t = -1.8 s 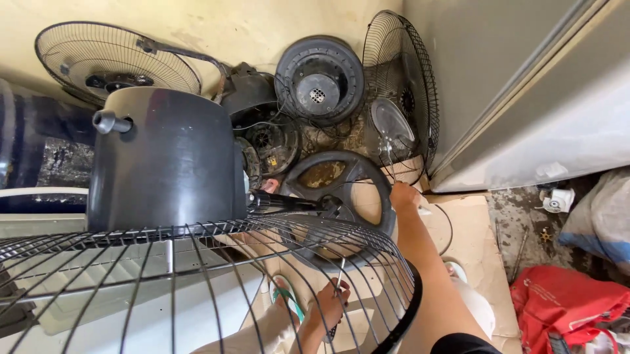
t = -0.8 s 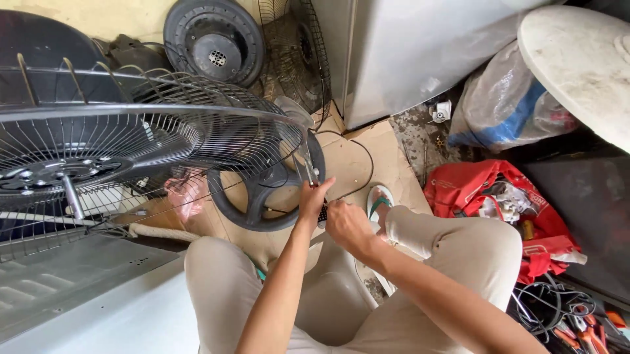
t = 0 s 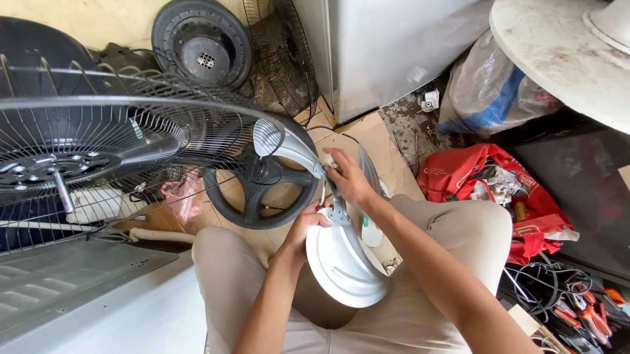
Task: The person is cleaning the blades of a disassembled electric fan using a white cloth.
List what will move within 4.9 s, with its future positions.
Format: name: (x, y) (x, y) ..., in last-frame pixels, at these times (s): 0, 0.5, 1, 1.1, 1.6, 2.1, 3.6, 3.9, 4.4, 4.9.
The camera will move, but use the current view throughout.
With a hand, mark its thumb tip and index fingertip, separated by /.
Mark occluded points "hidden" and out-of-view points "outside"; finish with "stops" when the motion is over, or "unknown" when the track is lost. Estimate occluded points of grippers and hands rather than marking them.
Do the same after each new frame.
silver three-blade fan propeller: (330, 192) (333, 197) (334, 212) (333, 216) (328, 220) (341, 224) (265, 314) (257, 314) (248, 302) (248, 299)
white cloth: (330, 162) (337, 175) (353, 194) (356, 198) (373, 219) (419, 228) (247, 294) (231, 307) (218, 295) (218, 289)
red-handled screwdriver: (322, 202) (325, 209) (329, 220) (331, 221) (343, 231) (357, 242) (290, 299) (267, 287) (227, 267) (228, 263)
left hand: (330, 223)/(329, 205) (326, 217)/(331, 212) (331, 215)/(335, 207) (328, 208)/(332, 208) (319, 207)/(327, 201) (333, 214)/(348, 204) (265, 302)/(263, 278) (252, 294)/(248, 270) (242, 280)/(242, 261) (243, 280)/(244, 260)
right hand: (326, 167)/(323, 148) (329, 175)/(332, 177) (328, 195)/(331, 203) (328, 200)/(335, 206) (325, 215)/(319, 191) (343, 236)/(336, 211) (279, 313)/(261, 289) (262, 322)/(246, 310) (253, 315)/(235, 299) (254, 308)/(236, 294)

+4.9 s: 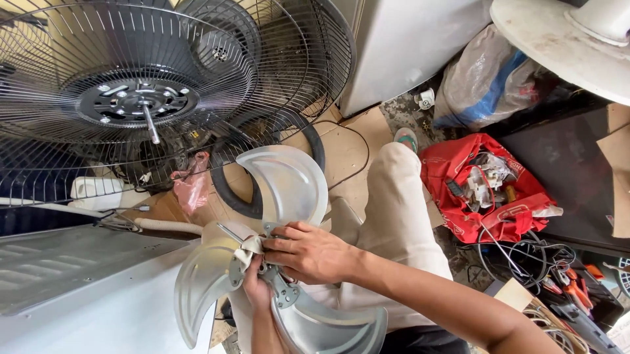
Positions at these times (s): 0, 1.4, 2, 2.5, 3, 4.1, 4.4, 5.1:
silver three-blade fan propeller: (270, 268) (279, 253) (277, 251) (276, 248) (277, 247) (275, 246) (274, 245) (274, 253)
white cloth: (250, 249) (266, 230) (263, 229) (263, 226) (265, 224) (262, 226) (266, 224) (283, 175)
red-handled screwdriver: (241, 242) (253, 222) (248, 222) (245, 219) (247, 218) (243, 216) (245, 220) (258, 234)
left hand: (257, 258)/(256, 240) (269, 242)/(273, 229) (264, 242)/(268, 229) (261, 239)/(266, 226) (263, 239)/(268, 228) (263, 238)/(267, 225) (256, 240)/(262, 226) (264, 241)/(265, 223)
right hand: (284, 267)/(267, 254) (299, 252)/(284, 236) (296, 249)/(282, 235) (295, 246)/(281, 234) (295, 245)/(283, 232) (294, 245)/(280, 232) (298, 234)/(283, 228) (295, 196)/(292, 186)

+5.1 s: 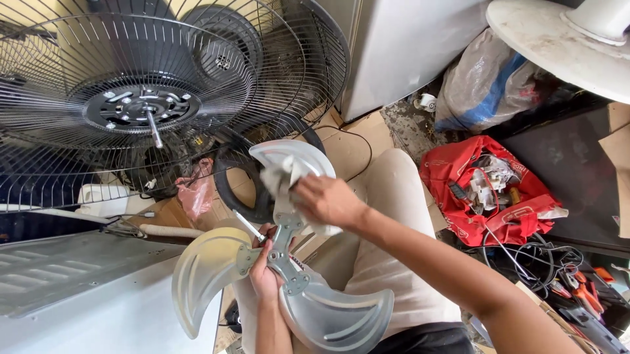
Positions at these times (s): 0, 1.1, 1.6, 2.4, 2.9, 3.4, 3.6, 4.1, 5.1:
silver three-blade fan propeller: (278, 257) (283, 249) (282, 249) (283, 245) (286, 244) (279, 247) (276, 252) (273, 251) (281, 253)
white cloth: (285, 179) (308, 169) (298, 171) (306, 173) (311, 171) (328, 163) (295, 196) (312, 162) (286, 160)
red-handled screwdriver: (261, 238) (267, 229) (265, 230) (267, 225) (271, 224) (264, 227) (261, 233) (258, 236) (263, 235)
left hand: (267, 245)/(268, 227) (274, 232)/(273, 218) (272, 234)/(272, 218) (275, 231)/(274, 216) (277, 229)/(278, 213) (272, 235)/(271, 218) (269, 239)/(269, 222) (265, 239)/(262, 224) (271, 240)/(270, 225)
right hand: (298, 200)/(294, 190) (311, 185)/(308, 173) (301, 191)/(309, 179) (308, 195)/(315, 185) (311, 195)/(320, 185) (317, 179)/(309, 164) (301, 217)/(288, 203) (314, 184)/(302, 165) (289, 184)/(271, 168)

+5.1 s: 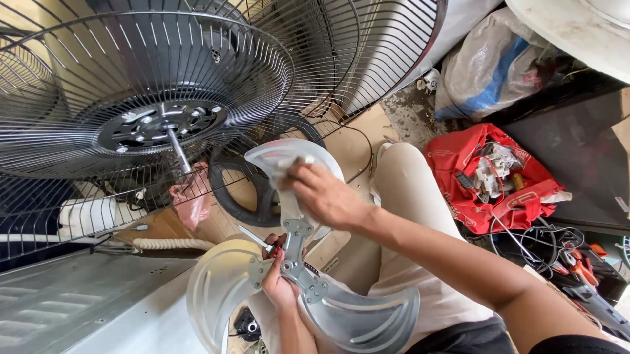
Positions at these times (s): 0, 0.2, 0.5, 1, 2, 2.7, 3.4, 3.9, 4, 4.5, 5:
silver three-blade fan propeller: (290, 265) (290, 264) (289, 261) (280, 263) (272, 262) (287, 260) (284, 286) (284, 274) (284, 273) (290, 262) (289, 251)
white cloth: (295, 172) (278, 205) (282, 177) (306, 159) (293, 216) (292, 151) (260, 172) (249, 175) (242, 164) (266, 152) (321, 145)
red-handled screwdriver: (270, 248) (270, 245) (268, 244) (261, 249) (253, 250) (266, 253) (264, 280) (265, 277) (265, 276) (274, 270) (288, 273)
left hand: (279, 253)/(276, 236) (278, 256)/(286, 250) (280, 251)/(274, 234) (269, 252)/(262, 237) (264, 255)/(258, 239) (276, 264)/(274, 247) (283, 282)/(277, 283) (286, 282)/(281, 270) (286, 281)/(281, 264) (290, 272)/(284, 252) (295, 297)/(287, 255)
right hand: (300, 197)/(280, 182) (287, 230)/(272, 222) (299, 196)/(274, 182) (321, 186)/(301, 167) (313, 235)/(289, 221) (304, 173)/(284, 160) (283, 183)/(266, 179) (272, 188)/(250, 182) (262, 177)/(242, 174) (281, 171)/(265, 154) (302, 137)/(297, 123)

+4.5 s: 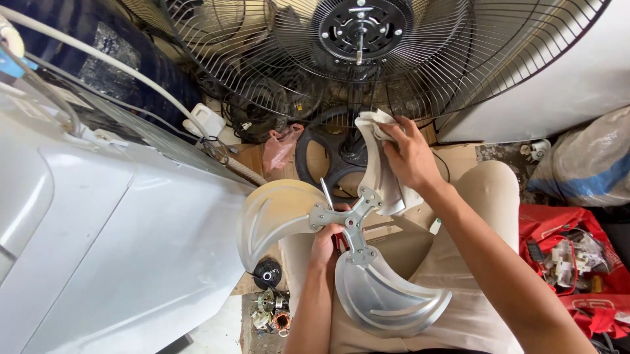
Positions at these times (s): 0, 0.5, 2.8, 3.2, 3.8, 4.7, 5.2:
silver three-blade fan propeller: (350, 222) (352, 215) (338, 234) (350, 229) (371, 246) stops
white cloth: (382, 126) (427, 144) (377, 130) (399, 130) (406, 142) (356, 169) (350, 165)
red-handled screwdriver: (335, 221) (342, 232) hidden hidden hidden hidden hidden
left hand: (347, 229)/(350, 212) (339, 253)/(347, 218) outside unknown
right hand: (384, 147)/(380, 127) (415, 130)/(417, 118) (366, 117)/(360, 109) (389, 114)/(385, 102) (386, 130)/(385, 119) (367, 180)/(350, 170) (363, 178)/(348, 169)

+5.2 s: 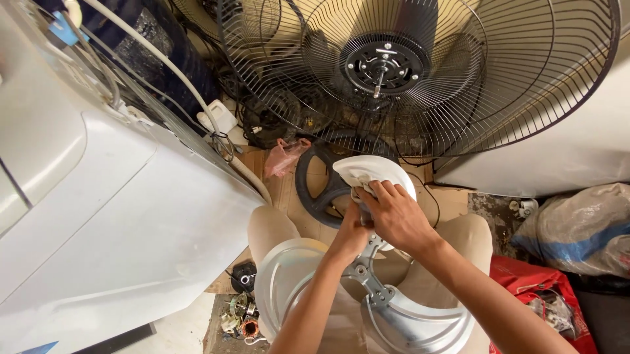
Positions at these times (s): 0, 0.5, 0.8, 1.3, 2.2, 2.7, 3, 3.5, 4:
silver three-blade fan propeller: (360, 270) (364, 268) (363, 271) (361, 270) (359, 274) (359, 277) (361, 280) (365, 284) (369, 281)
white cloth: (362, 187) (362, 183) (357, 175) (348, 167) (384, 199) (388, 193) (381, 205) (365, 184) (364, 177)
left hand: (376, 229)/(365, 189) (377, 227)/(365, 189) (378, 228)/(366, 187) (378, 231)/(370, 191) (376, 235)/(349, 192) (382, 231)/(352, 190) (380, 235)/(353, 187) (379, 237)/(363, 191) (388, 235)/(372, 188)
right hand: (373, 201)/(360, 190) (377, 199)/(361, 188) (374, 192)/(358, 182) (361, 187)/(348, 175) (391, 215)/(382, 200) (392, 200)/(388, 191) (381, 219)/(378, 212) (377, 193)/(370, 180) (374, 191)/(361, 183)

